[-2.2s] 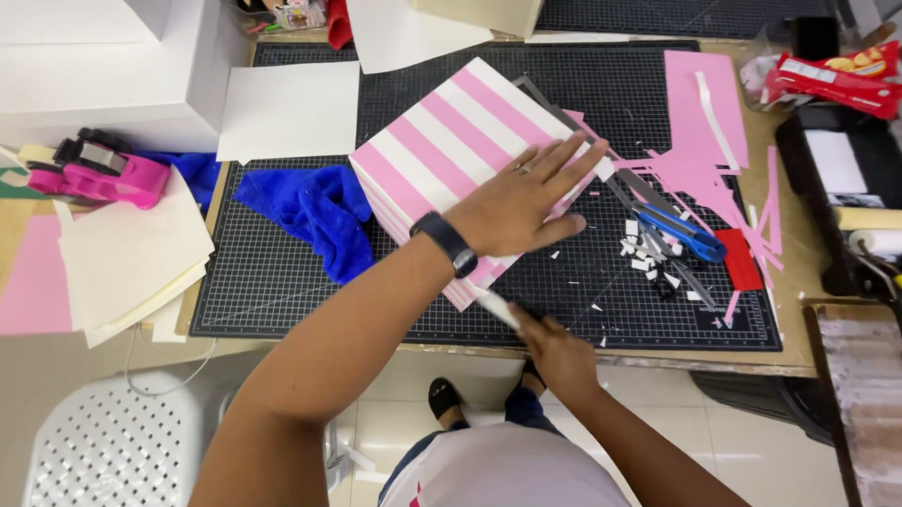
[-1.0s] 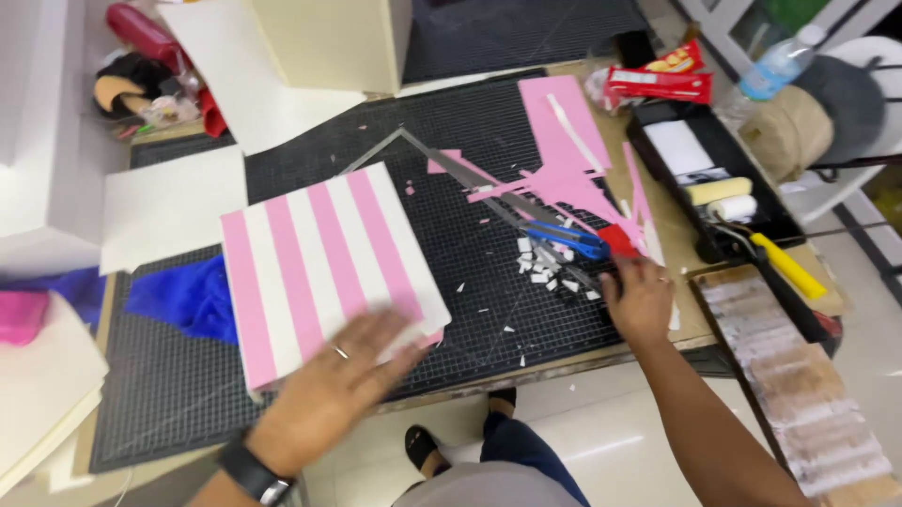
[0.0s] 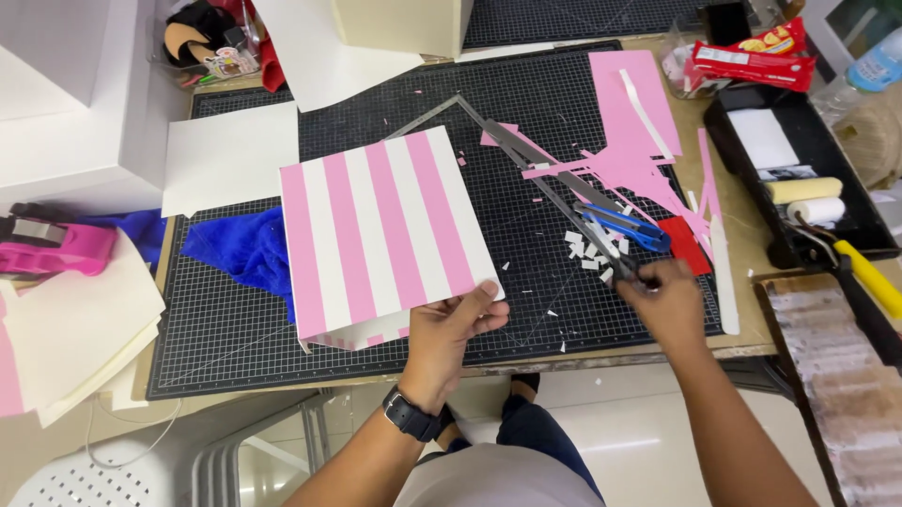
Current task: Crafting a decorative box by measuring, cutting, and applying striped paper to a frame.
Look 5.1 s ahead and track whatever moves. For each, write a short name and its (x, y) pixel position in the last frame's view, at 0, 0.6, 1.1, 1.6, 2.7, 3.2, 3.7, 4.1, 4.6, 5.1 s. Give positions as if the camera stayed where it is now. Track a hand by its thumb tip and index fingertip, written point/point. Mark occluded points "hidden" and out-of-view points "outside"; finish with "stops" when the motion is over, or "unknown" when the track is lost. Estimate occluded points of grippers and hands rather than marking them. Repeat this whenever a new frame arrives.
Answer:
black-handled scissors: (620, 268) (523, 358) (521, 358) (519, 357) (562, 322) (553, 285) (556, 297) (553, 304) (512, 364) (514, 360)
left hand: (494, 290)/(491, 289) (490, 291)/(492, 287) (491, 291)/(493, 286) (490, 292)/(493, 287) (481, 298)/(484, 293) (493, 290)/(493, 282) (495, 286)/(495, 282) (503, 310)/(499, 308) (481, 293)/(487, 288) (482, 293)/(490, 290)
right hand: (615, 291)/(633, 278) (515, 388)/(517, 399) (508, 390)/(519, 403) (508, 388)/(518, 407) (531, 338)/(543, 323) (507, 287)/(550, 265) (521, 303)/(551, 287) (514, 322)/(538, 307) (500, 390)/(502, 400) (499, 386)/(505, 403)

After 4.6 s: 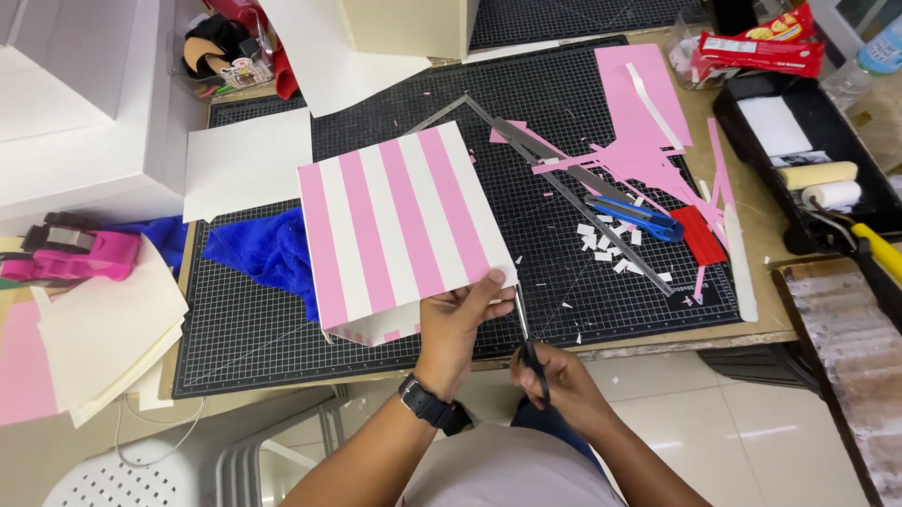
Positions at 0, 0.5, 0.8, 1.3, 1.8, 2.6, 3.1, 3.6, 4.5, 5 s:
pink and white striped box: (403, 232) (401, 233) (401, 232) (401, 231) (402, 231) (399, 225) (412, 296) (432, 298) stops
black-handled scissors: (530, 349) (531, 345) (532, 344) (533, 344) (534, 347) (559, 309) (546, 250) (558, 237) (542, 212) (552, 209)
left hand: (498, 278)/(504, 274) (499, 278)/(506, 277) (495, 279)/(505, 275) (498, 278)/(506, 276) (498, 278)/(505, 275) (496, 278)/(508, 262) (456, 169)/(490, 170) (469, 193)/(496, 196) (469, 191)/(491, 193) (468, 187)/(491, 191)
right hand: (519, 374)/(521, 385) (519, 369)/(525, 387) (523, 368)/(525, 389) (531, 370)/(533, 399) (531, 370)/(535, 401) (534, 322)/(564, 320) (532, 272)/(560, 267) (555, 268)/(580, 254) (544, 240)/(573, 234) (556, 235)/(580, 231)

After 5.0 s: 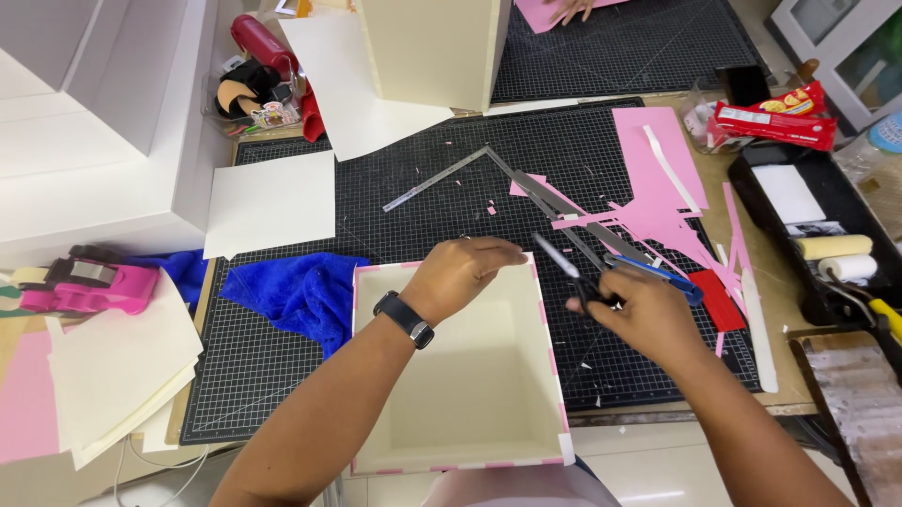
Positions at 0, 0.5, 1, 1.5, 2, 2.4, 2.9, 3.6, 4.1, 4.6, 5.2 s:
pink and white striped box: (458, 366) (460, 365) (469, 358) (471, 353) (471, 349) (469, 350) (467, 348) (465, 350) stops
black-handled scissors: (579, 282) (623, 298) (618, 300) (591, 264) (597, 214) (584, 218) (557, 238) (588, 305) (591, 313) (595, 324) (595, 324)
left hand: (499, 259)/(522, 264) (515, 263)/(539, 248) (514, 248)/(527, 216) (510, 236)/(513, 201) (508, 235)/(511, 198) (503, 236)/(507, 205) (503, 236)/(507, 205) (501, 234)/(506, 206) stops
right hand: (584, 308)/(608, 305) (623, 332)/(643, 325) (628, 325)/(632, 317) (586, 291)/(599, 289) (562, 241)/(553, 242) (543, 249)/(536, 239) (526, 269)/(530, 253) (600, 327)/(599, 315) (525, 238)/(512, 233) stops

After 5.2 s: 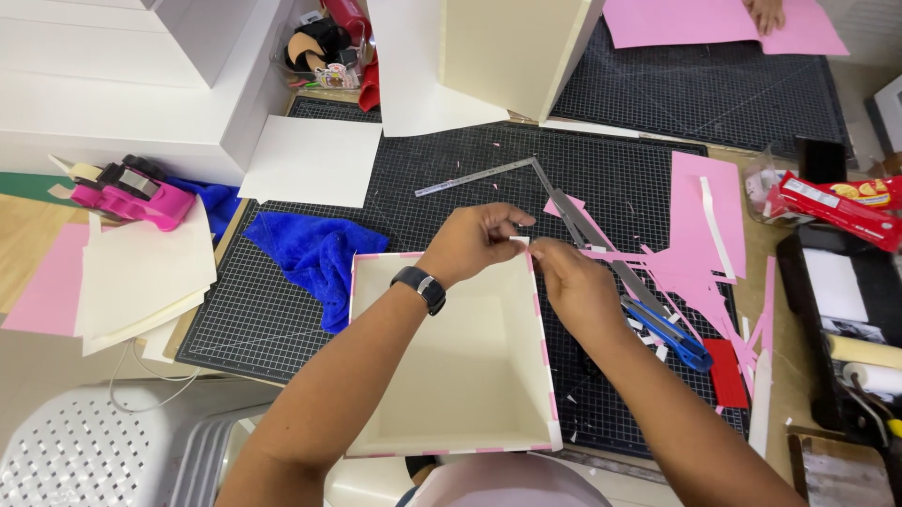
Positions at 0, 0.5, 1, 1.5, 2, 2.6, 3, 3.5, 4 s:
pink and white striped box: (451, 352) (453, 351) (453, 352) (453, 354) (454, 353) (451, 353) (451, 360) (453, 359) (479, 342)
left hand: (517, 249)/(527, 225) (517, 247)/(528, 224) (519, 248)/(528, 224) (519, 252)/(536, 228) (523, 254)/(541, 229) (524, 258)/(541, 235) (524, 263)/(548, 236) (553, 258)/(570, 231) (547, 271)/(566, 233)
right hand: (542, 256)/(531, 248) (545, 255)/(532, 252) (543, 258)/(532, 250) (567, 248)/(554, 244) (553, 263)/(538, 258) (551, 270)/(535, 257) (668, 287)/(652, 281) (818, 373)/(803, 365) outside

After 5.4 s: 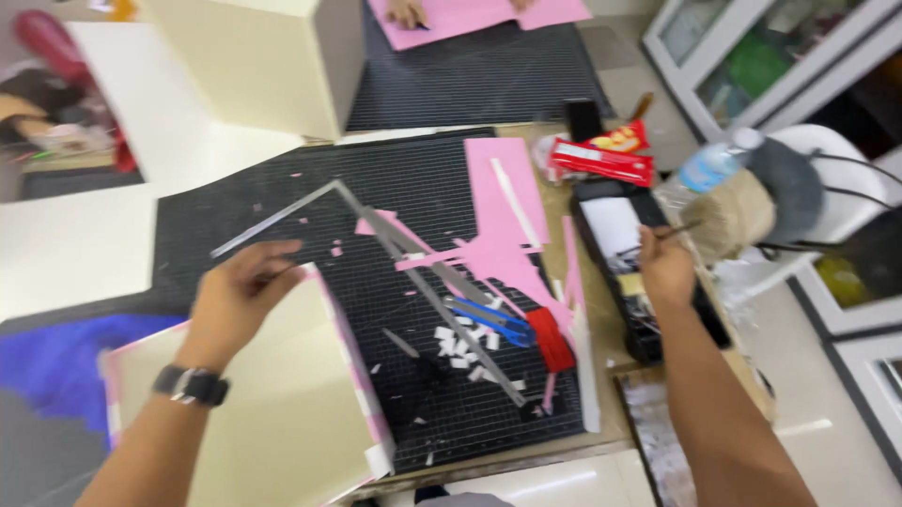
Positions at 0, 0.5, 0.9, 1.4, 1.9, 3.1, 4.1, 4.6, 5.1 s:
pink and white striped box: (251, 401) (254, 419) (256, 424) (254, 428) (254, 427) (243, 406) (264, 428) stops
long thin glue brush: (674, 231) (422, 281) (370, 282) (369, 281) (357, 284) (769, 348) hidden hidden hidden
left hand: (299, 273)/(299, 246) (282, 271)/(292, 252) (259, 257)/(284, 247) (246, 250)/(279, 242) (242, 249)/(276, 239) (306, 287)/(319, 272) (306, 278)/(312, 272) stops
right hand: (639, 227)/(645, 240) (384, 264)/(382, 274) (318, 271)/(321, 282) (325, 268)/(325, 280) (312, 271)/(314, 278) (737, 323)/(726, 344) (332, 356)/(338, 330) (328, 357)/(336, 338) (327, 354)/(340, 337)

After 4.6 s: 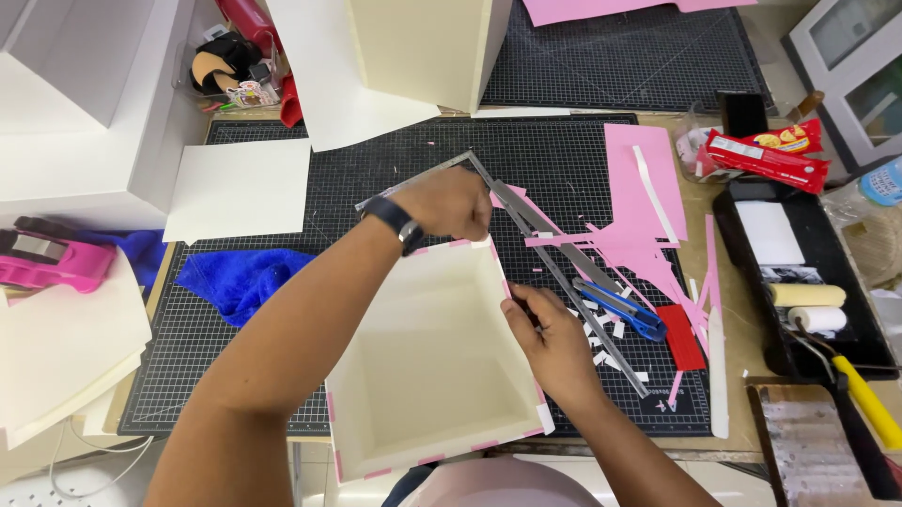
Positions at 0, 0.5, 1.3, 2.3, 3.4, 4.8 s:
pink and white striped box: (434, 361) (431, 359) (431, 355) (347, 216) (400, 256) (406, 243)
flat white folding tool: (717, 373) (717, 373) (717, 373) (717, 373) (717, 373) (436, 371)
blue cloth: (237, 280) (237, 280) (237, 280) (237, 280) (237, 280) (256, 319)
left hand: (481, 232)/(482, 232) (477, 237)/(476, 233) (457, 276)/(466, 209) (233, 417)/(186, 339) (413, 250)/(397, 202) (277, 312)/(284, 302)
right hand: (505, 305)/(505, 291) (503, 302)/(507, 291) (508, 295)/(506, 280) (435, 255)/(438, 246) (644, 317)/(653, 315) (473, 393)/(450, 373)

